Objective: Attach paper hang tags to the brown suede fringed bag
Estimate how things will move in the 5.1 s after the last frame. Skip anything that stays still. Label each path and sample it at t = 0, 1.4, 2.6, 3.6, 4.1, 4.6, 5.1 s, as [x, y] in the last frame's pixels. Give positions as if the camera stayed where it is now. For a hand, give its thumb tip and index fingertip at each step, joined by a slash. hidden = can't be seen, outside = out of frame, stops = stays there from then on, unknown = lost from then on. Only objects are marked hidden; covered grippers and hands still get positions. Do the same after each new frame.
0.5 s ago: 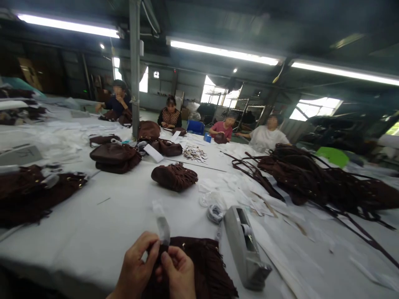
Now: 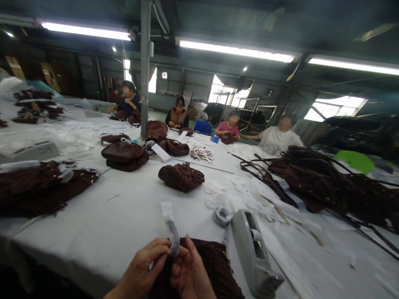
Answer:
brown strap in translucent sleeve: [172, 233] [180, 195] [171, 221] [177, 224] [177, 223] [192, 227] [196, 229]
left hand: [167, 255]/[175, 256] [169, 225]/[172, 232] [164, 235]/[167, 236] [174, 207]/[175, 219] [179, 222]/[182, 215] [186, 238]/[191, 227] [182, 240]/[185, 238]
right hand: [182, 236]/[171, 245] [174, 194]/[174, 192] [167, 241]/[166, 237] [164, 236]/[164, 241] [166, 251]/[159, 241] [204, 217]/[204, 211] [215, 210]/[214, 207]

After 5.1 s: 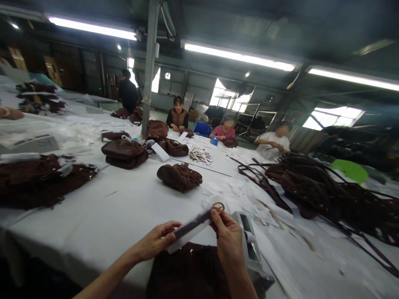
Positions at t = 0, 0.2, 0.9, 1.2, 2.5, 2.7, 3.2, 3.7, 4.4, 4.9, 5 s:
brown strap in translucent sleeve: [193, 227] [193, 226] [201, 220] [204, 223] [189, 231] [188, 231] [188, 229] [183, 229] [178, 229] [178, 233] [180, 233]
left hand: [179, 237]/[182, 235] [174, 250]/[173, 250] [202, 219]/[200, 226] [201, 223]/[193, 233] [188, 235]/[187, 218] [188, 236]/[188, 220] [189, 233]/[185, 226] [187, 224]/[182, 227] [183, 218]/[182, 222] [180, 222]/[183, 220] [180, 228]/[184, 223]
right hand: [212, 209]/[212, 206] [214, 208]/[214, 205] [216, 209]/[212, 205] [214, 225]/[206, 211] [189, 228]/[191, 219] [189, 227]/[187, 221] [189, 226]/[182, 233] [186, 222]/[184, 242] [178, 230]/[178, 233] [183, 224]/[180, 232] [185, 223]/[180, 229]

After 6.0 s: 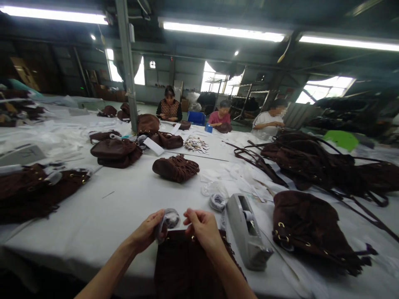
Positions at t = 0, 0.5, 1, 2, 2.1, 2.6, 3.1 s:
brown strap in translucent sleeve: [167, 223] [169, 226] [170, 229] [172, 228] [171, 229] [170, 233] [175, 227]
left hand: [166, 210]/[170, 218] [171, 212]/[175, 219] [173, 210]/[175, 215] [179, 214]/[177, 223] [178, 213]/[178, 223] [176, 219]/[176, 231] [176, 218]/[175, 229]
right hand: [185, 208]/[180, 215] [175, 220]/[169, 214] [175, 223]/[172, 219] [178, 223]/[176, 209] [177, 223]/[175, 210] [176, 227]/[173, 215] [178, 231]/[176, 225]

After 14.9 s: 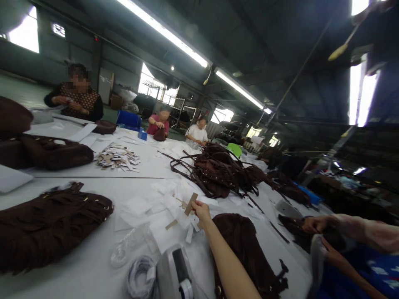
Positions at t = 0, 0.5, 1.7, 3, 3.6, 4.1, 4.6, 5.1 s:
brown paper tag strip: [191, 203] [200, 223] outside outside outside outside outside outside
right hand: [192, 199]/[192, 202] [190, 219]/[188, 216] outside unknown

